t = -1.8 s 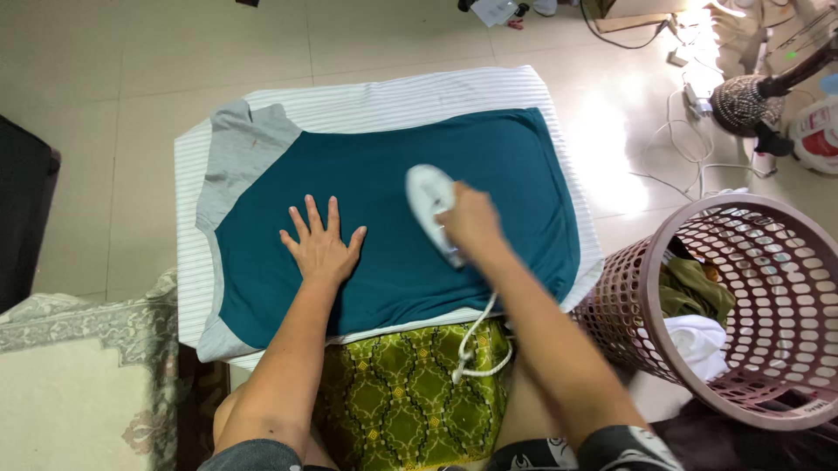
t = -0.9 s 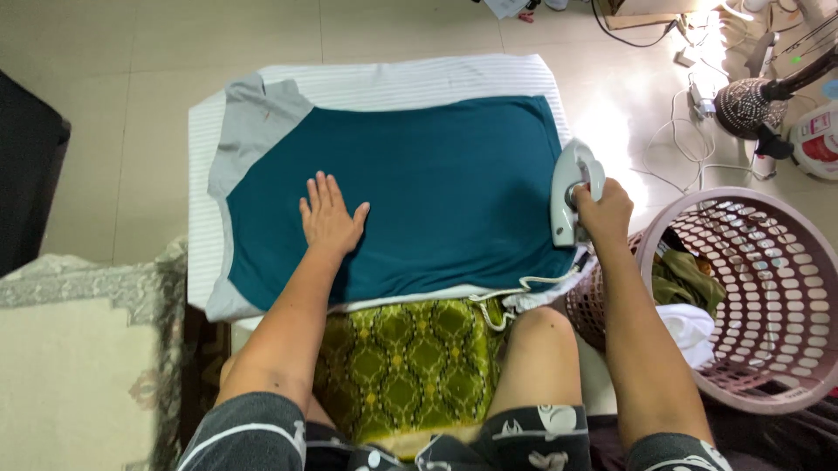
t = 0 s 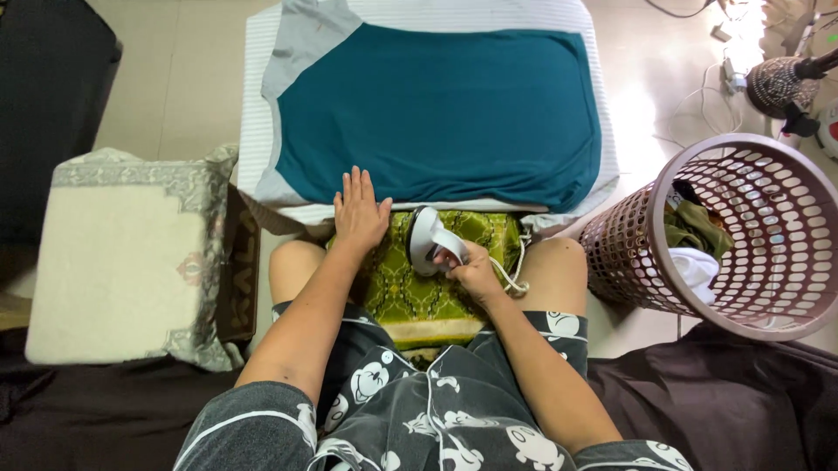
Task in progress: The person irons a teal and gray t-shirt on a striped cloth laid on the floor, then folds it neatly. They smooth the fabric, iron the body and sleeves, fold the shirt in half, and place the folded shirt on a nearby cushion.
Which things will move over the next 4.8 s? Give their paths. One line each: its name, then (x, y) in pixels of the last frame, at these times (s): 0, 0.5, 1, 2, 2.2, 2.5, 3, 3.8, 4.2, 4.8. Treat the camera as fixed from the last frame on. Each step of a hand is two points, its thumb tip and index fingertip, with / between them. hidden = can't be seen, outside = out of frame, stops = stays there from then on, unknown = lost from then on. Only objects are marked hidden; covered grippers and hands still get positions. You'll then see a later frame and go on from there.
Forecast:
white electric iron: (432, 242) (443, 253) (444, 262) stops
teal and gray t-shirt: (432, 115) (432, 115) (432, 115) (435, 115) (435, 114) (440, 104) (447, 73) (436, 67) (434, 73) (427, 66)
left hand: (388, 201)/(363, 171) (381, 214)/(357, 187) (365, 197)/(338, 170) (314, 118)/(291, 108) (316, 102)/(311, 119) (302, 75)/(301, 72) (292, 7)/(296, 11) (317, 121)/(291, 119) (316, 107)/(306, 104) (271, 70)/(271, 69)
right hand: (450, 276)/(440, 256) (458, 276)/(451, 257) (508, 280)/(498, 257) (569, 130)/(587, 127) (573, 118)/(584, 133) (604, 80)/(595, 88) (607, 22)/(601, 23) (569, 119)/(598, 118) (395, 142)/(393, 142) (362, 108)/(358, 124)

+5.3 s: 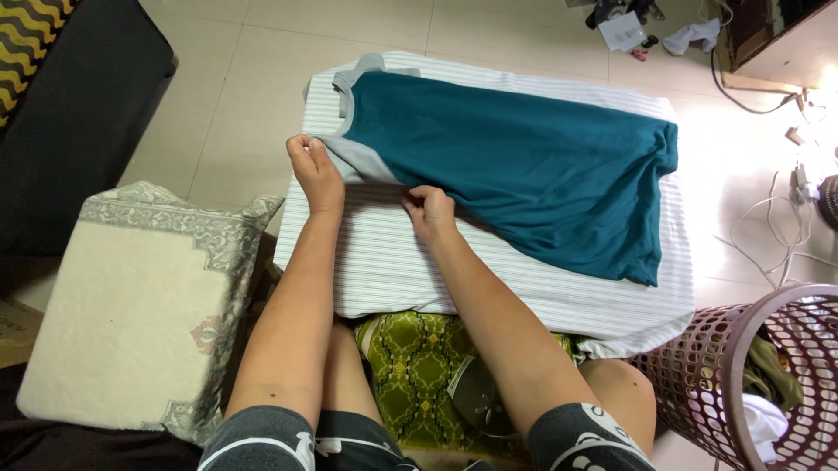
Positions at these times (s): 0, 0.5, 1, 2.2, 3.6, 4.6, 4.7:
teal and gray t-shirt: (498, 165) (497, 162) (487, 171) (480, 171) (497, 177) (497, 186) (497, 186)
left hand: (315, 140)/(314, 137) (331, 173)/(335, 171) (336, 229)/(321, 230) (443, 190)/(440, 156) (529, 246)/(543, 243) (553, 204)/(536, 161) (553, 205)/(535, 162)
right hand: (415, 190)/(416, 182) (422, 183)/(425, 184) (403, 253)/(419, 263) (493, 253)/(489, 228) (671, 261)/(664, 245) (635, 179)/(667, 159) (659, 177)/(690, 167)

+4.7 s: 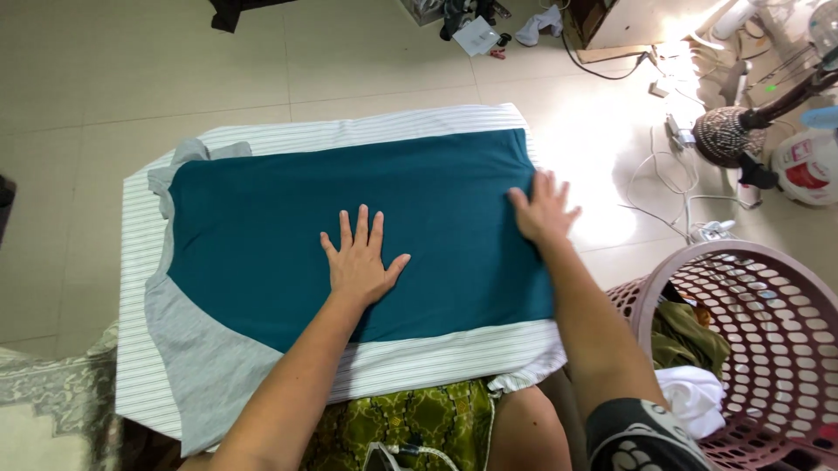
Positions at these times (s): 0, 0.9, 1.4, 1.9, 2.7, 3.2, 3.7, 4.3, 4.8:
white electric iron: (385, 459) (385, 459) (385, 459) (385, 459) (396, 450) (397, 406) (412, 251) (383, 260) (468, 237)
left hand: (406, 256)/(378, 214) (443, 326)/(416, 253) (450, 344)/(451, 296) (383, 346)/(373, 303) (355, 420)/(343, 379) (330, 369)/(314, 328) (332, 314)/(319, 276) (341, 292)/(319, 255) (358, 308)/(317, 258)
right hand: (511, 191)/(542, 170) (511, 234)/(551, 211) (507, 302)/(541, 267) outside outside (380, 464)/(386, 450) (384, 260)/(400, 246) (364, 283)/(363, 223) (456, 248)/(468, 207)

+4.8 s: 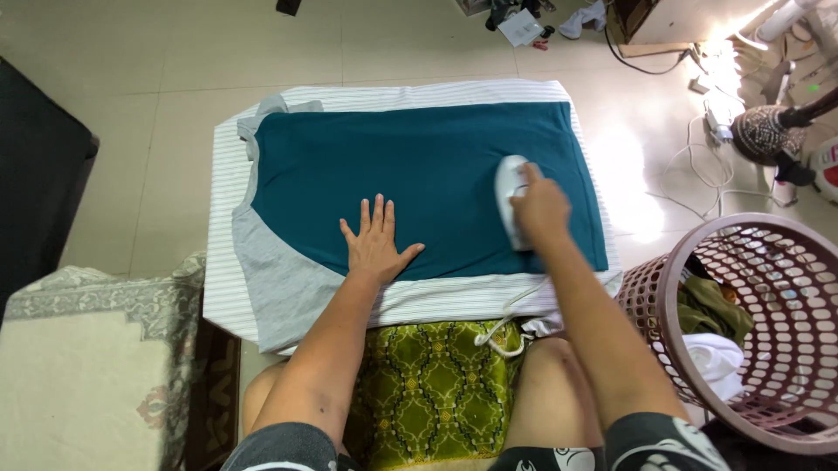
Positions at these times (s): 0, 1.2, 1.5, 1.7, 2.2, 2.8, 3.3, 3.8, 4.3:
white electric iron: (516, 201) (576, 225) (489, 223) (525, 181) (501, 206) (568, 222) (573, 222) (454, 230) (489, 209)
left hand: (423, 246)/(389, 202) (475, 262)/(457, 203) (464, 222)/(440, 180) (469, 228)/(441, 181) unknown
right hand: (512, 201)/(525, 165) (575, 220)/(593, 186) (492, 225)/(491, 190) (529, 179)/(532, 145) (505, 204)/(509, 169) (568, 218)/(586, 185) (571, 217)/(589, 184) (453, 234)/(454, 195) (481, 214)/(487, 175)

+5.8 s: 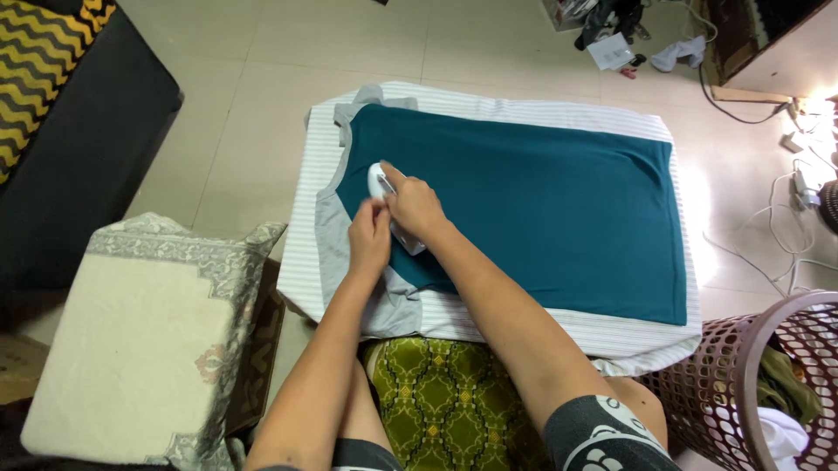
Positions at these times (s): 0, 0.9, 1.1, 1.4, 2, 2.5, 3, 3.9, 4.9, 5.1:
white electric iron: (394, 205) (349, 203) (376, 198) (360, 206) (351, 222) (376, 202) (371, 218) (392, 217) (363, 209) (378, 223)
left hand: (383, 212)/(378, 205) (360, 183)/(326, 168) (388, 182)/(355, 166) (369, 193)/(339, 177) (359, 207)/(323, 192) (389, 188)/(357, 170) (379, 203)/(349, 188) (395, 229)/(386, 211) (323, 241)/(307, 238) (324, 244)/(323, 237)
right hand: (388, 196)/(387, 160) (453, 211)/(466, 179) (454, 213)/(467, 180) (454, 213)/(466, 179) (456, 214)/(470, 179) (465, 213)/(474, 180) (466, 214)/(476, 181) (372, 204)/(389, 180) (358, 207)/(344, 183) (376, 218)/(363, 195)

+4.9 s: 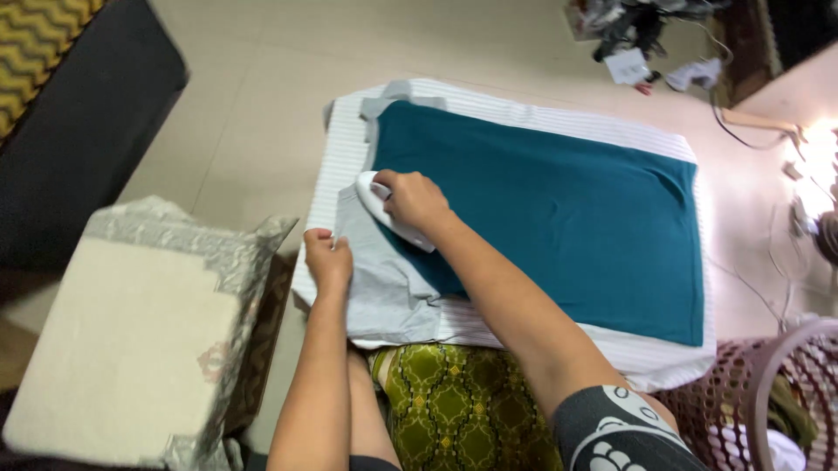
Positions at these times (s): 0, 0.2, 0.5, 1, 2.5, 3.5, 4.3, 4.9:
white electric iron: (392, 209) (406, 225) (454, 217) (599, 222) (605, 278) (656, 292) (481, 306) (483, 397)
left hand: (343, 239)/(327, 235) (345, 242)/(345, 235) (399, 207)/(396, 179) (432, 209)/(407, 176) (465, 244)/(445, 210) (509, 299)/(473, 236) (409, 253)/(395, 229) (408, 291)/(397, 258)
right hand: (386, 207)/(373, 182) (405, 219)/(393, 195) (453, 210)/(449, 184) (600, 213)/(612, 185) (613, 276)/(616, 246) (655, 281)/(674, 256) (482, 298)/(480, 258) (502, 417)/(506, 407)

